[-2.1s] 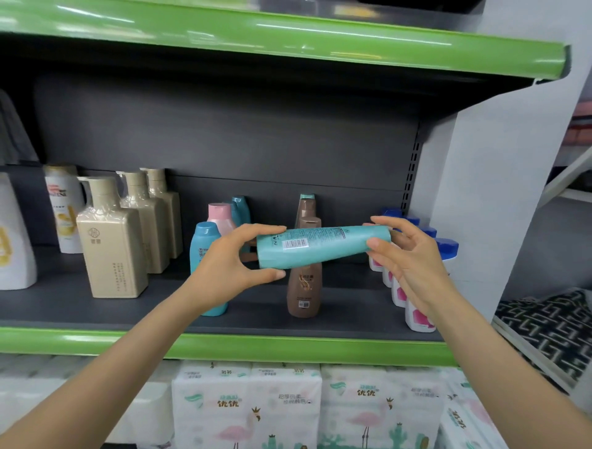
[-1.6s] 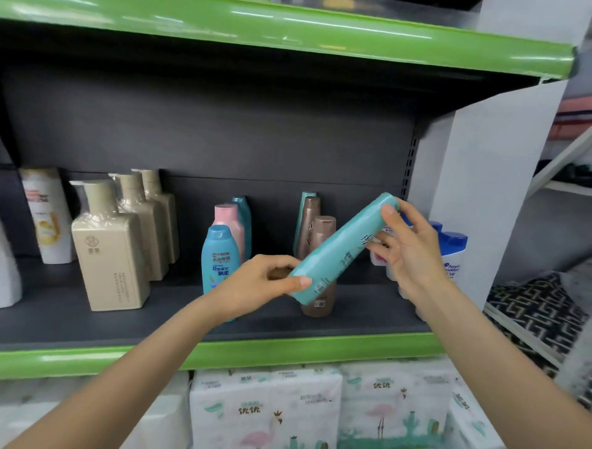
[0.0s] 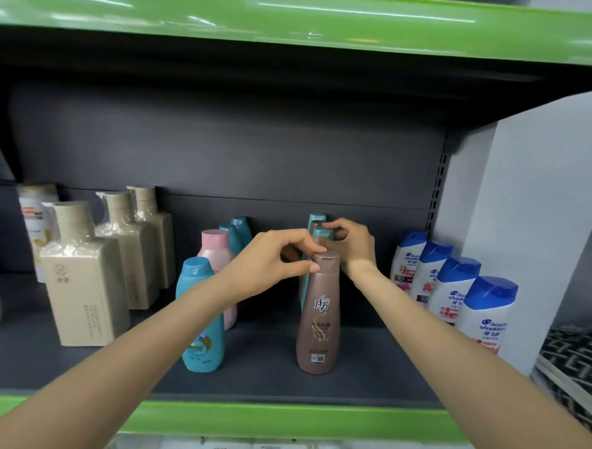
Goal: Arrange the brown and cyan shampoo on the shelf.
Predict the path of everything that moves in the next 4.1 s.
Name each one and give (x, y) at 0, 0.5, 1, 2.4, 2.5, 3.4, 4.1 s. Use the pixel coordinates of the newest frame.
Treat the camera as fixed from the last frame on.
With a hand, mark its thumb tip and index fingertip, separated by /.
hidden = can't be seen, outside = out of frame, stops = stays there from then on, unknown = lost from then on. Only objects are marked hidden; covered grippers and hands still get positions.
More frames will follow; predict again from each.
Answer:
cyan shampoo bottle: (322, 236) (316, 254) stops
brown shampoo bottle: (314, 227) (314, 227) (307, 260) (396, 306) (407, 329) (328, 335) (305, 337)
left hand: (319, 266)/(325, 255) (296, 224)/(310, 215) (324, 242)/(325, 231) (363, 240)/(371, 233) (380, 260)/(387, 248) (298, 351)/(303, 307) (266, 368)/(286, 302)
right hand: (313, 241)/(321, 227) (340, 217)/(336, 218) (326, 225)/(317, 216) (413, 226)/(404, 218) (422, 234)/(412, 228) (427, 276)/(410, 274) (409, 298)/(401, 267)

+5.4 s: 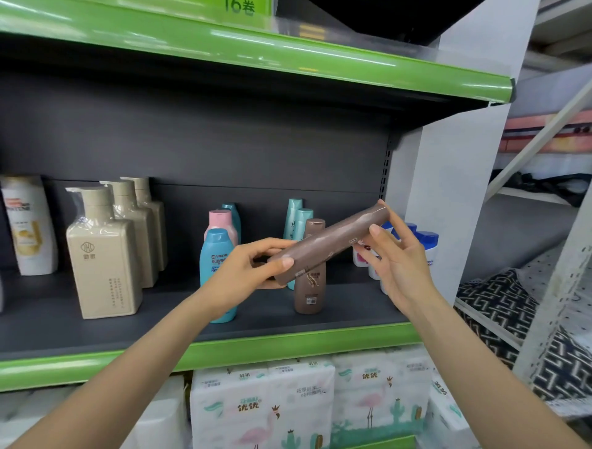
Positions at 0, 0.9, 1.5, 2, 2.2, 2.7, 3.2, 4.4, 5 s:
brown shampoo bottle: (328, 243) (348, 241) (316, 239) (309, 235) (305, 226) (297, 211) stops
cyan shampoo bottle: (292, 218) (292, 218) (292, 218) (292, 218) (292, 218) (292, 218) (293, 203) (361, 239) (365, 260)
left hand: (293, 260)/(302, 245) (294, 207)/(301, 202) (304, 206)/(304, 210) (301, 207)/(304, 210) (302, 206)/(303, 210) (294, 193)/(294, 198) (302, 199)/(300, 204) (347, 194)/(346, 190) (367, 279)/(367, 255)
right hand: (370, 227)/(376, 201) (353, 207)/(353, 187) (313, 217)/(314, 201) (313, 218)/(308, 208) (306, 217)/(304, 207) (312, 201)/(308, 198) (302, 204)/(297, 199) (362, 187)/(360, 185) (401, 203)/(400, 204)

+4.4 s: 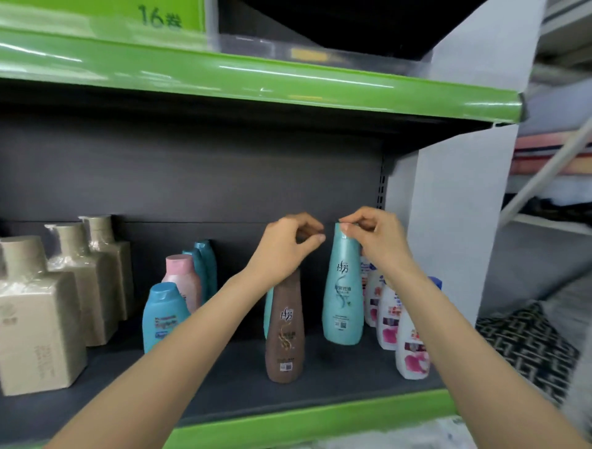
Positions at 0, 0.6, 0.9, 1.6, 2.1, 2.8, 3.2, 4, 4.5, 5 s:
cyan shampoo bottle: (344, 286) (345, 327) (332, 335) (319, 338) (305, 326) (312, 307) (328, 313) (306, 273) (299, 270) (295, 269)
left hand: (322, 235)/(322, 229) (342, 353)/(343, 318) (312, 382)/(321, 329) (282, 385)/(297, 316) (271, 365)/(276, 306) (292, 340)/(294, 325) (275, 286)/(278, 285) (269, 236)/(273, 237) (278, 237)/(278, 243) (278, 238)/(277, 245)
right hand: (341, 226)/(337, 224) (383, 252)/(380, 254) (387, 276)/(377, 270) (382, 306)/(378, 294) (374, 301)/(365, 279) (360, 276)/(365, 245) (337, 257)/(337, 232) (302, 250)/(302, 236) (299, 256)/(302, 245) (296, 262)/(297, 252)

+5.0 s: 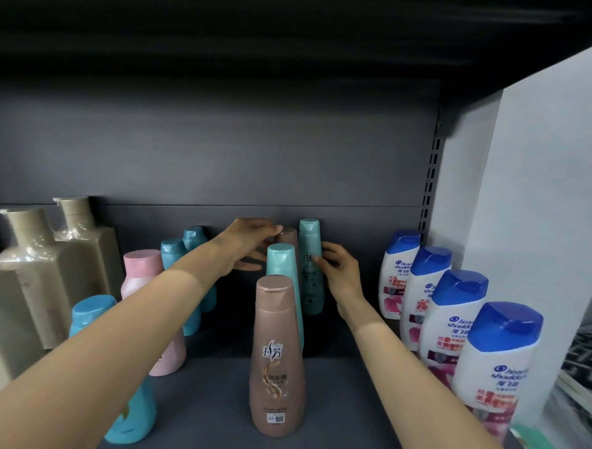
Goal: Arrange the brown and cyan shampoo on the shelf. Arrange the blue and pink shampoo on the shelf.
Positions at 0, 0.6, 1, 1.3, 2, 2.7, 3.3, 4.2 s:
cyan shampoo bottle: (311, 268) (311, 267) (306, 264) (301, 259) (300, 257) (291, 239) stops
left hand: (283, 227)/(283, 237) (284, 226)/(284, 235) (284, 226)/(285, 234) (284, 225)/(285, 231) (282, 224)/(284, 231) (255, 221)/(263, 221) (67, 247)/(78, 245) (46, 387)/(76, 330)
right hand: (312, 257)/(316, 244) (316, 261)/(319, 245) (316, 270)/(316, 256) (308, 272)/(309, 259) (306, 265)/(305, 255) (303, 220)/(297, 213) (144, 229)/(124, 229) (60, 350)/(56, 309)

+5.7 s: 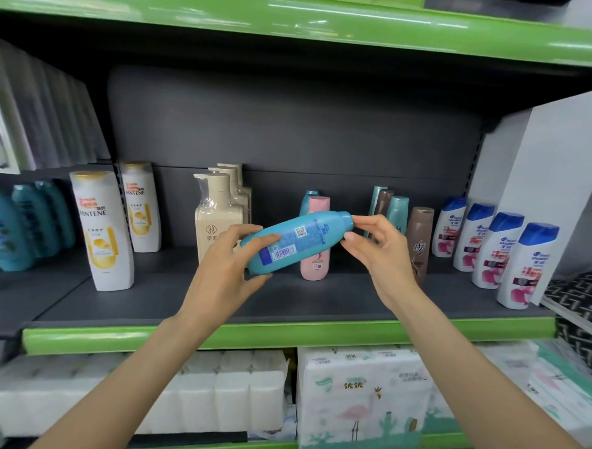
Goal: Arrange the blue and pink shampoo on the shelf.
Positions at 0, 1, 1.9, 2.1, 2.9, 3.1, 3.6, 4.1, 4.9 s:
blue shampoo bottle: (296, 242) (315, 247) (321, 263) (322, 264) (318, 283) stops
pink shampoo bottle: (315, 262) (315, 262) (315, 262) (315, 262) (315, 262) (323, 210) (332, 213) (371, 232) (364, 231)
left hand: (267, 277)/(273, 236) (285, 265)/(295, 256) (317, 262)/(315, 224) (318, 264)/(315, 227) (310, 210)/(319, 206) (324, 206)/(325, 217) (323, 213)/(327, 224) (326, 211)/(332, 217) (356, 233)/(346, 208)
right hand: (346, 237)/(348, 222) (334, 221)/(341, 194) (323, 242)/(326, 217) (324, 243)/(326, 219) (346, 204)/(339, 195) (330, 207)/(325, 190) (325, 218)/(323, 201) (358, 195)/(355, 182) (377, 186)/(375, 177)

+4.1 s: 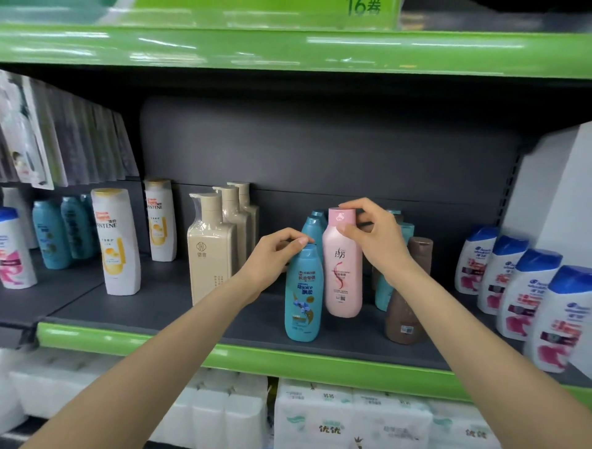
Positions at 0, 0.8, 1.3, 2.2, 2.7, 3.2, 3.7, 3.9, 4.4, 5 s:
pink shampoo bottle: (342, 264) (320, 264) (232, 264) (123, 248) (140, 252) (129, 264) (138, 270) (148, 265) (249, 240) (291, 253)
left hand: (304, 238)/(313, 243) (318, 265)/(316, 237) (230, 279)/(236, 246) (145, 283)/(155, 227) (149, 293)/(154, 239) (142, 301)/(161, 251) (175, 277)/(192, 245) (195, 263)/(200, 233) (270, 237)/(271, 214) (298, 254)/(302, 240)
right hand: (340, 222)/(339, 209) (351, 215)/(351, 205) (273, 211)/(281, 217) (200, 234)/(207, 220) (224, 244)/(231, 228) (218, 236)/(223, 208) (203, 225)/(215, 209) (200, 218)/(218, 203) (288, 205)/(289, 191) (313, 224)/(306, 213)

